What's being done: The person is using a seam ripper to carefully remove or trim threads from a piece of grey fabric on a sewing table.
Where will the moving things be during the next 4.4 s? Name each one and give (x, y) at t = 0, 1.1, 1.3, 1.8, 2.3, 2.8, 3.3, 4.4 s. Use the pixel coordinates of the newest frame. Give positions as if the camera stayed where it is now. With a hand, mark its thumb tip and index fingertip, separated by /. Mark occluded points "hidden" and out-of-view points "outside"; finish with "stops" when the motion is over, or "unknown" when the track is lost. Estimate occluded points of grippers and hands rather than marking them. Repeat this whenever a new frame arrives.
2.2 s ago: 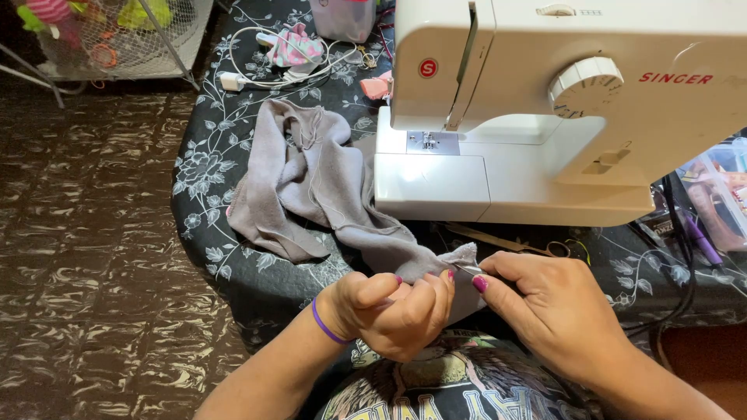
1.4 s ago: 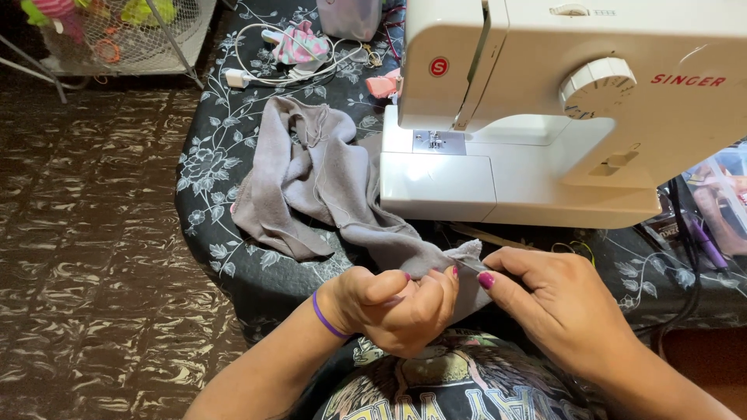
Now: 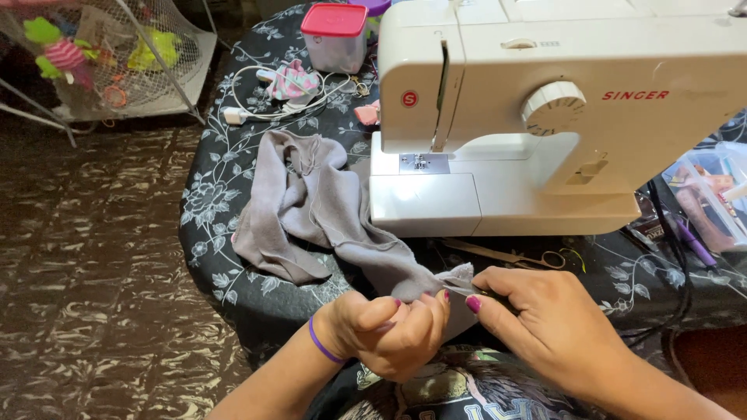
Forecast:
yellow-handled thread snips: (473, 291) (467, 286) (488, 296) (468, 292) (467, 290) (468, 289) (465, 291) (460, 281)
left hand: (442, 305)/(438, 302) (439, 310)/(444, 300) (436, 309)/(442, 298) (429, 312)/(440, 299) (437, 315)/(444, 301) (437, 314)/(445, 305) (437, 313)/(443, 304) (443, 318)/(444, 301)
right hand: (470, 301)/(473, 308) (465, 297)/(458, 277) (466, 306)/(471, 276) (474, 302)/(494, 317) (474, 299)/(485, 313) (475, 298)/(490, 315) (474, 297)/(482, 314) (465, 279)/(495, 306)

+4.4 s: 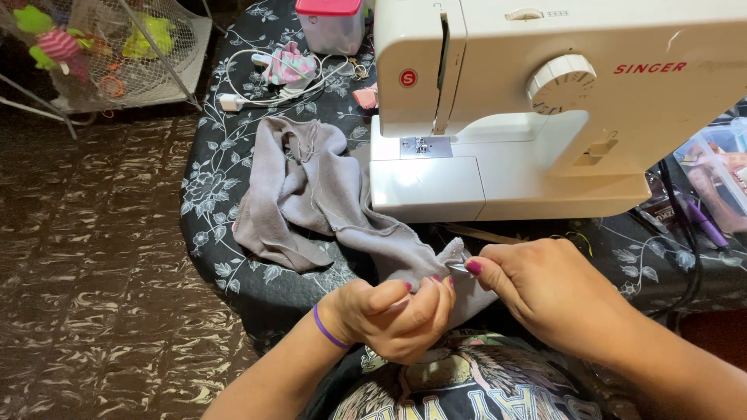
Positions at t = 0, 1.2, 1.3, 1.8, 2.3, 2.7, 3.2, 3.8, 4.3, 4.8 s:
grey fabric piece: (342, 209) (323, 206) (322, 206) (328, 203) (329, 203) (332, 202) stops
yellow-handled thread snips: (465, 267) (475, 262) (483, 266) (443, 283) (460, 269) (468, 255) (472, 241) stops
left hand: (448, 306)/(449, 288) (424, 275)/(417, 252) (424, 275)/(418, 264) (421, 265)/(425, 220) (435, 241)/(427, 207) (427, 251)/(421, 201) (434, 253)/(423, 202) (435, 259)/(419, 201) stops
right hand: (470, 265)/(501, 292) (454, 262)/(449, 247) (466, 258)/(458, 246) (446, 267)/(441, 253) (440, 278)/(437, 256) (464, 263)/(465, 256) (466, 245)/(467, 237) (462, 248)/(464, 244) (465, 252)/(466, 251) (468, 248)/(470, 246)

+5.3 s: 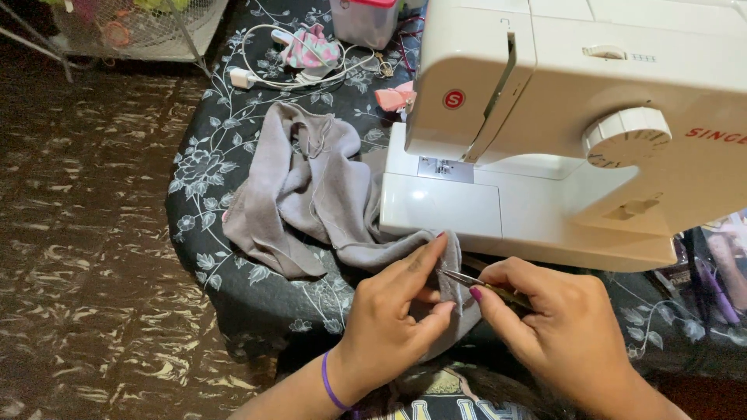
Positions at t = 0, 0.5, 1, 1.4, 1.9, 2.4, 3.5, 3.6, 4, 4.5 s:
yellow-handled thread snips: (489, 288) (490, 293) (490, 293) (492, 291) (499, 288) (487, 275) (489, 277) (497, 272) (519, 243) (488, 275)
left hand: (445, 300)/(444, 238) (444, 305)/(443, 240) (443, 306)/(443, 240) (444, 304)/(446, 240) (446, 307)/(446, 240) (448, 308)/(449, 243) (449, 311)/(451, 244) (452, 312)/(451, 245) (459, 328)/(457, 248) (460, 334)/(461, 248)
right hand: (483, 293)/(485, 293) (485, 298)/(487, 299) (486, 297)/(488, 299) (486, 295)/(489, 297) (492, 292)/(492, 290) (459, 283)/(457, 272) (470, 282)/(457, 273) (483, 276)/(471, 270) (494, 244)/(496, 232) (474, 293)/(465, 279)

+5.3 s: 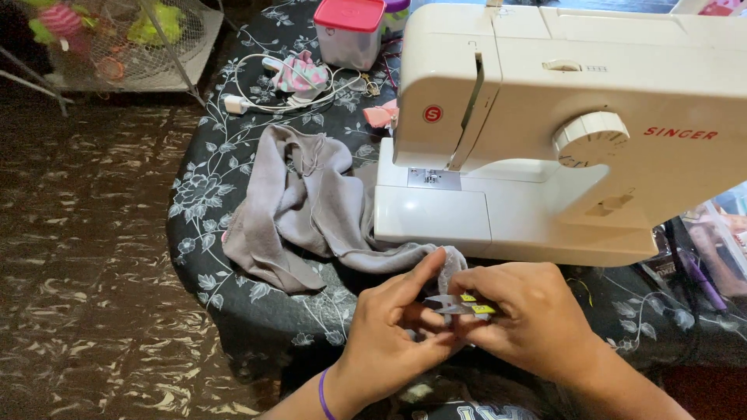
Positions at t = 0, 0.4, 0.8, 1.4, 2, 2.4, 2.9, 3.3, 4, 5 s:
yellow-handled thread snips: (467, 304) (480, 301) (480, 316) (477, 328) (491, 309) (477, 310) (468, 320) (461, 333) (452, 359) (473, 343)
left hand: (466, 329)/(446, 252) (458, 335)/(443, 252) (454, 336)/(442, 252) (457, 330)/(440, 249) (448, 323)/(433, 246) (446, 323)/(431, 246) (434, 298)/(419, 241) (383, 251)/(382, 229) (405, 281)/(407, 268) (443, 270)/(436, 225)
right hand: (455, 317)/(459, 297) (466, 301)/(465, 291) (456, 329)/(459, 295) (454, 336)/(454, 305) (466, 313)/(463, 298) (457, 313)/(456, 293) (449, 325)/(438, 321) (449, 335)/(455, 333) (446, 355)/(463, 347) (455, 338)/(473, 329)

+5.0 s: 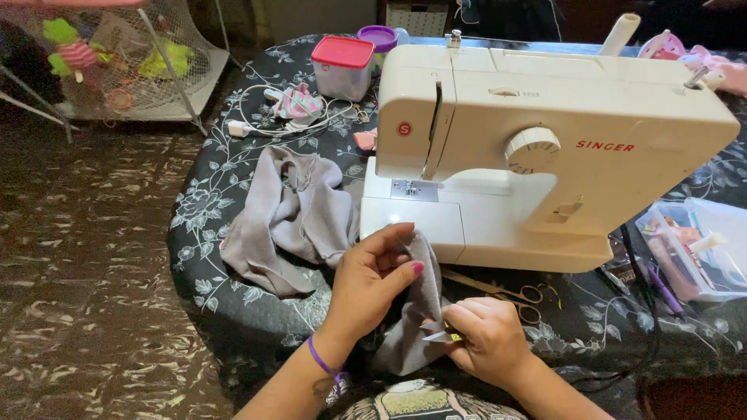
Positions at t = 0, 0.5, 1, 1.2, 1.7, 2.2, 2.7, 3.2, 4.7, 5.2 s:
yellow-handled thread snips: (448, 336) (461, 325) (556, 267) (503, 288) (445, 295) stops
left hand: (419, 267)/(413, 228) (421, 274)/(418, 249) (424, 278)/(421, 254) (426, 277)/(422, 254) (423, 283)/(425, 267) (420, 283)/(420, 259) (422, 285)/(422, 260) stops
right hand: (431, 331)/(448, 324) (433, 338)/(443, 325) (559, 251)/(535, 266) (506, 273)/(477, 294) (449, 284)/(442, 321) (447, 287)/(440, 323) (448, 286)/(438, 321) (448, 288)/(443, 323) stops

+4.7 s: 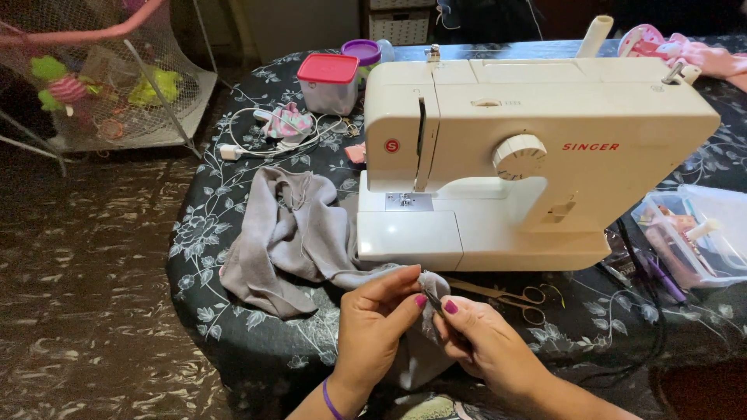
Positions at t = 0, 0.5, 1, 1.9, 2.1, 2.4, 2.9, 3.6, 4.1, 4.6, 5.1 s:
grey fabric piece: (331, 258) (333, 258) (332, 258) (360, 281) (335, 262) (359, 285) (334, 260) (334, 256) stops
yellow-handled thread snips: (439, 307) (441, 308) (445, 310) (456, 250) (459, 231) (410, 363) (445, 271) (440, 306) (450, 315) (455, 283) (466, 281)
left hand: (424, 299)/(418, 270) (424, 299)/(421, 272) (426, 303)/(420, 271) (382, 251)/(345, 192) (434, 324)/(439, 259) (286, 185)/(269, 174) (435, 283)/(426, 260) (398, 277)/(386, 270) (405, 278)/(395, 267) (419, 289)/(402, 260) (429, 289)/(423, 269)
right hand: (444, 299)/(445, 338) (446, 299)/(447, 338) (449, 304)/(451, 342) (470, 261)/(455, 258) (452, 229)/(444, 224) (414, 371)/(437, 367) (441, 275)/(440, 277) (412, 314)/(424, 277) (415, 321)/(425, 295) (430, 270)/(426, 271) (434, 274)/(432, 275)

